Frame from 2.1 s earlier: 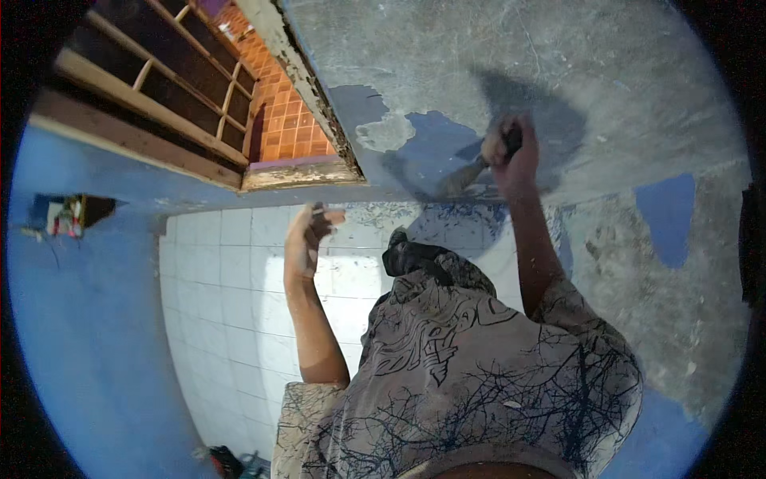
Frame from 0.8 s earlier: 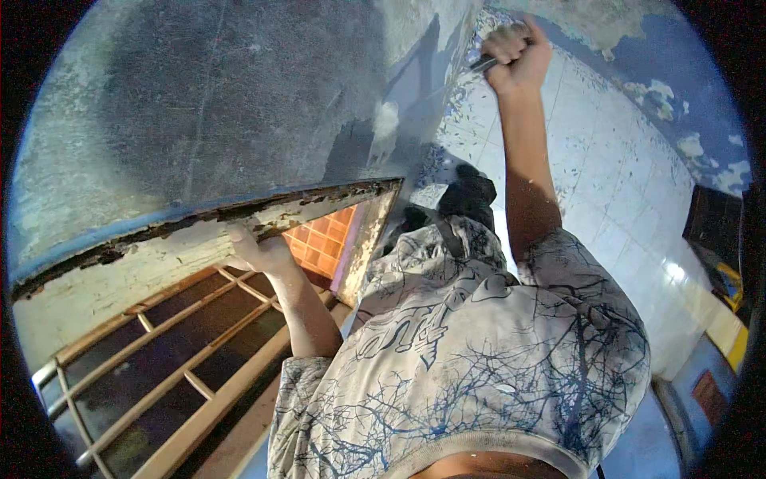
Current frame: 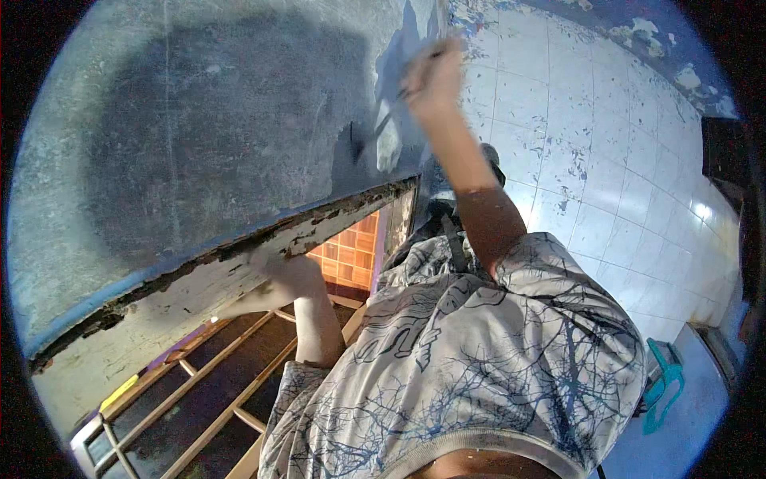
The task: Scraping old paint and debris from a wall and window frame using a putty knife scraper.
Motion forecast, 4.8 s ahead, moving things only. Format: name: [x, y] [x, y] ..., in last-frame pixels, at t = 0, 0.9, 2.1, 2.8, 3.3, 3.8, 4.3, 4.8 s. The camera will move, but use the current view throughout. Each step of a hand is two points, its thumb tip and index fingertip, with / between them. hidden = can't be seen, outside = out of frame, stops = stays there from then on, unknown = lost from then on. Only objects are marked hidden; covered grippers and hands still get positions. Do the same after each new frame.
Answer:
putty knife scraper with black handle: [396, 104] [453, 70] [434, 82] [381, 117] [428, 76] [453, 64] [422, 84] [480, 60]
left hand: [255, 239]/[197, 267] [342, 259]/[340, 245] [336, 240]/[334, 238] [331, 238]/[327, 234] [336, 244]/[327, 241] [335, 245]/[324, 242] [334, 241]/[324, 239] [329, 242]/[320, 241]
right hand: [456, 37]/[434, 53] [523, 34]/[516, 49] [499, 37]/[495, 53] [460, 35]/[449, 57] [489, 26]/[485, 42] [504, 8]/[500, 27] [485, 26]/[482, 42] [532, 29]/[524, 45]

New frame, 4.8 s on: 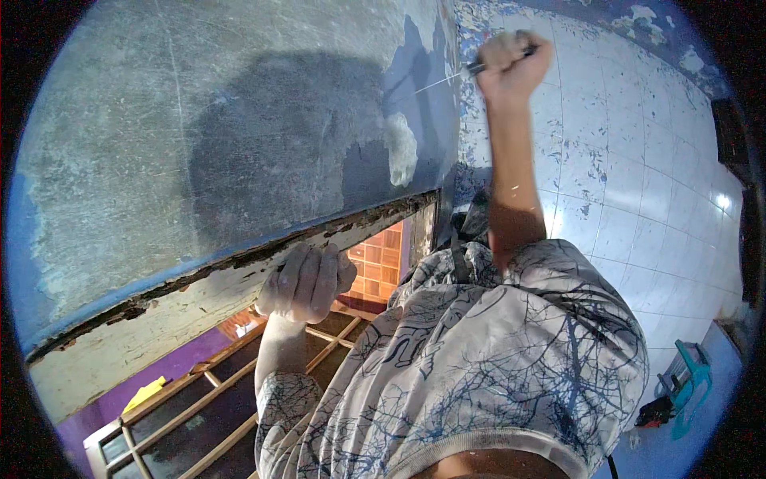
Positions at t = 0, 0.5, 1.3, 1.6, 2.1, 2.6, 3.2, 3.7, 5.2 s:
putty knife scraper with black handle: [467, 71] [419, 95] [460, 87] [441, 121] [463, 104] [434, 130] [398, 154] [434, 113] [416, 104]
right hand: [513, 32]/[507, 50] [471, 35]/[466, 54] [498, 48]/[492, 66] [483, 73]/[479, 88] [505, 85]/[496, 95] [487, 97]/[477, 108] [463, 99]/[451, 113] [488, 68]/[478, 83] [522, 30]/[498, 60]

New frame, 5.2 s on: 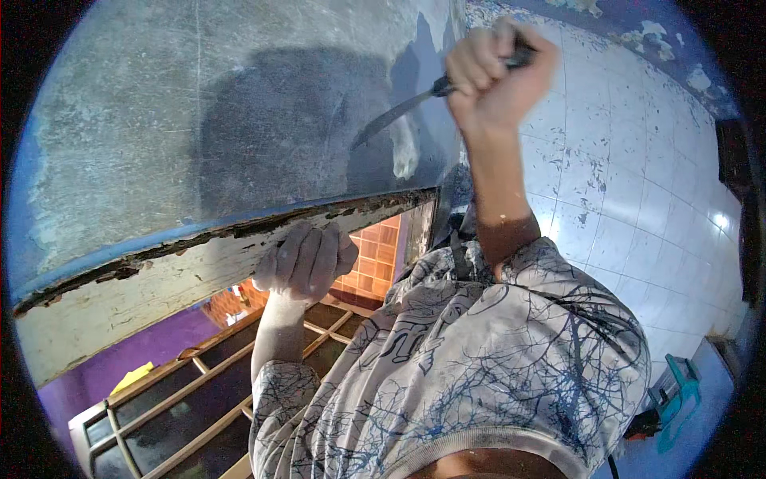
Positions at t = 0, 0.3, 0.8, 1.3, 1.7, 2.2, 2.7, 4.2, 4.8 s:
putty knife scraper with black handle: [433, 91] [411, 117] [405, 186] [397, 140] [420, 126] [404, 122] [406, 116] [419, 90] [453, 68]
right hand: [542, 31]/[518, 57] [543, 65]/[491, 99] [558, 249]/[483, 230] [512, 92]/[459, 122] [519, 106]/[465, 124] [488, 75]/[449, 102] [489, 83]/[447, 106] [506, 19]/[477, 36] [505, 16]/[509, 45]

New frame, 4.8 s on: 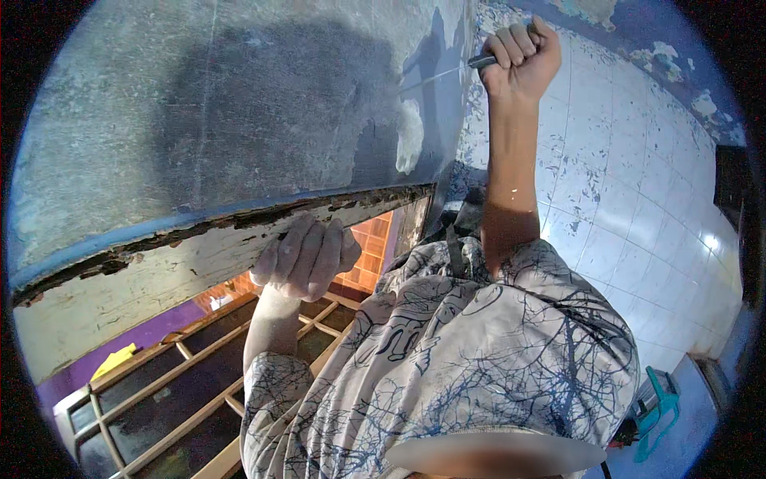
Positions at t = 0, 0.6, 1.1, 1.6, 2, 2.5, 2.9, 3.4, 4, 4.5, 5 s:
putty knife scraper with black handle: [468, 65] [465, 66] [445, 77] [443, 79] [472, 69] [444, 82] [483, 76] [465, 88] [464, 89] [450, 101] [451, 101]
left hand: [341, 232]/[337, 232] [335, 222]/[329, 226] [336, 224]/[331, 226] [332, 221]/[329, 227] [334, 221]/[326, 228] [330, 220]/[325, 224] [333, 220]/[326, 226] [329, 221]/[324, 225] [330, 217]/[327, 220] stops
right hand: [525, 20]/[526, 48] [509, 16]/[514, 46] [497, 24]/[498, 45] [495, 36]/[496, 51] [501, 32]/[506, 47] [489, 35]/[494, 55] [488, 44]/[490, 60] [503, 46]/[507, 65] [493, 56]/[495, 73] [494, 66]/[493, 79] [493, 68]/[493, 85]

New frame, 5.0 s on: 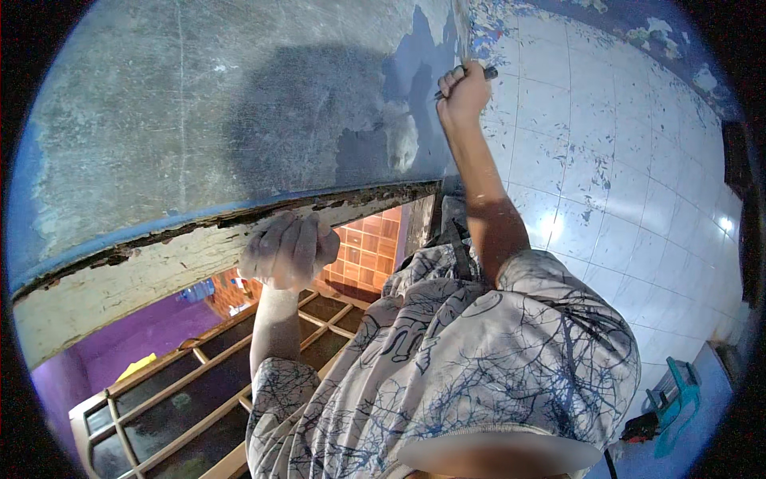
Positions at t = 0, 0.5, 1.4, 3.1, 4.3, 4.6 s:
putty knife scraper with black handle: [437, 97] [448, 87] [486, 121] [403, 80] [415, 80] [393, 107]
left hand: [315, 220]/[312, 225] [312, 218]/[312, 223] [329, 229]/[322, 224] [327, 215]/[319, 215] [326, 221]/[320, 223] [319, 221]/[317, 223]
right hand: [476, 58]/[477, 76] [480, 52]/[481, 66] [522, 72]/[512, 93] [475, 1]/[473, 33] [456, 23]/[463, 45] [432, 44]/[431, 61]

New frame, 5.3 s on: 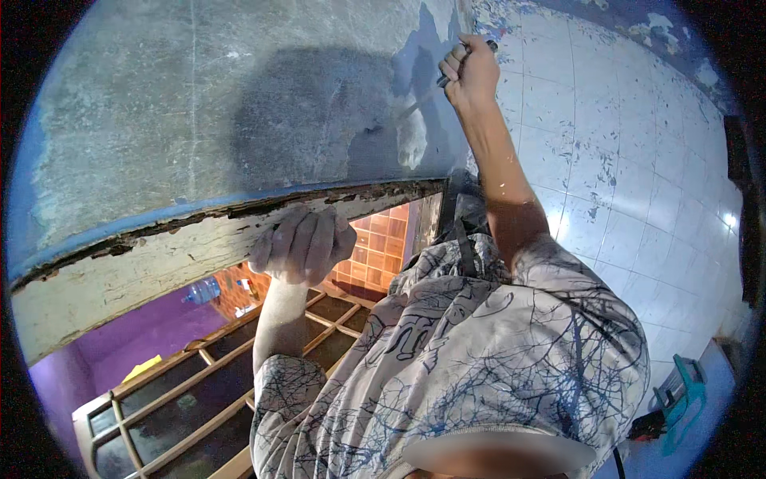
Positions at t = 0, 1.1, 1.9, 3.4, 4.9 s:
putty knife scraper with black handle: [438, 84] [440, 87] [423, 112] [462, 103] [447, 93]
right hand: [477, 35]/[482, 50] [472, 38]/[476, 53] [462, 65]/[461, 69] [490, 70]/[490, 76] [474, 56]/[475, 62]

